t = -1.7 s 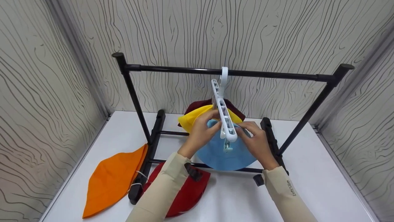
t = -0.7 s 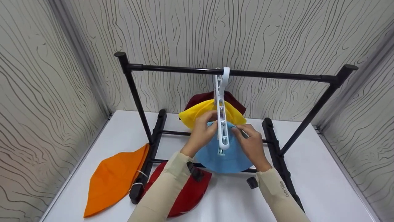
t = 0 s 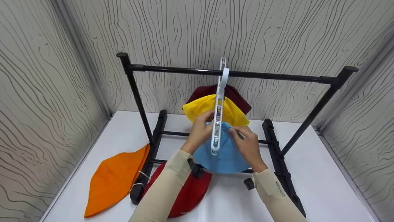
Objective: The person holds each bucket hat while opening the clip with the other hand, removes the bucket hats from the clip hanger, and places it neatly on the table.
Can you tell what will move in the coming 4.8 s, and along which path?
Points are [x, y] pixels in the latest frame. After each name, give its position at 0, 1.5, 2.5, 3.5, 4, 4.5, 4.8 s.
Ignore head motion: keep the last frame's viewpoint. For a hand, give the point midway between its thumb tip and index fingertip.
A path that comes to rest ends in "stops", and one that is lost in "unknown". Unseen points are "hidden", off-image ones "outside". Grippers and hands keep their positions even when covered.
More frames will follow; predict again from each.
light blue bucket hat: [224, 152] [223, 155] [229, 168] [235, 177] [237, 183] [236, 186] [235, 187]
yellow bucket hat with sprout: [210, 107] [222, 112] [221, 114] [218, 117] [220, 120] [219, 123] [218, 124]
maroon bucket hat: [210, 91] [229, 94] [228, 93] [227, 96] [228, 99] [226, 103] [225, 104]
white clip hanger: [219, 104] [218, 103] [216, 102] [212, 104] stops
left hand: [224, 121] [222, 122] [220, 122] [217, 123] stops
right hand: [234, 134] [235, 138] [242, 154] [253, 166] [255, 170] [256, 176] [257, 177]

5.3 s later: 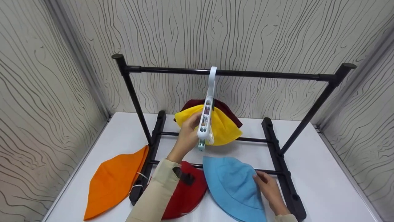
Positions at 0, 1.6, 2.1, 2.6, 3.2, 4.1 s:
yellow bucket hat with sprout: [216, 126] hidden hidden [215, 134] stops
maroon bucket hat: [220, 106] hidden hidden [231, 125] [227, 119] [221, 112]
white clip hanger: [208, 104] hidden hidden [196, 102] stops
right hand: [259, 177] [257, 158] [254, 144] [244, 135] [232, 125] [223, 122]

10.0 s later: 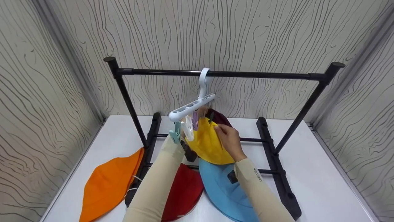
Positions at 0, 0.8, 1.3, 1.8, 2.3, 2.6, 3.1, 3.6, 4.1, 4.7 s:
yellow bucket hat with sprout: [207, 142] [213, 143] [218, 142] [222, 142] [228, 143] [233, 146] [242, 151] [255, 158] [273, 164] [285, 168]
maroon bucket hat: hidden hidden [218, 115] [217, 115] [211, 125] stops
right hand: [219, 131] [226, 131] [232, 132] [237, 132] [246, 135] [251, 137] [263, 142] [278, 147] [296, 152] [310, 156]

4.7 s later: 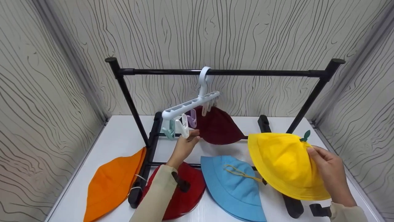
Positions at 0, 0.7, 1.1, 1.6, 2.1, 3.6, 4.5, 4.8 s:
yellow bucket hat with sprout: [288, 165] [296, 178] [299, 183] [295, 184] [293, 190] [288, 190] stops
left hand: [204, 140] [204, 140] [205, 142] [204, 145] [202, 148] [199, 150] stops
right hand: [312, 152] [321, 164] [324, 169] [326, 175] [324, 179] [320, 189] [321, 193] [325, 190]

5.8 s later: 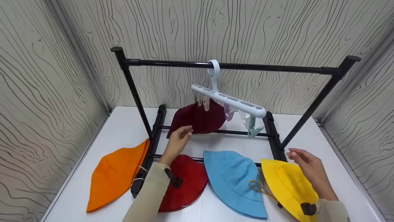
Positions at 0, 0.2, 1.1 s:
left hand: [197, 135] [195, 129] [191, 116]
right hand: [295, 155] [284, 148] [253, 125]

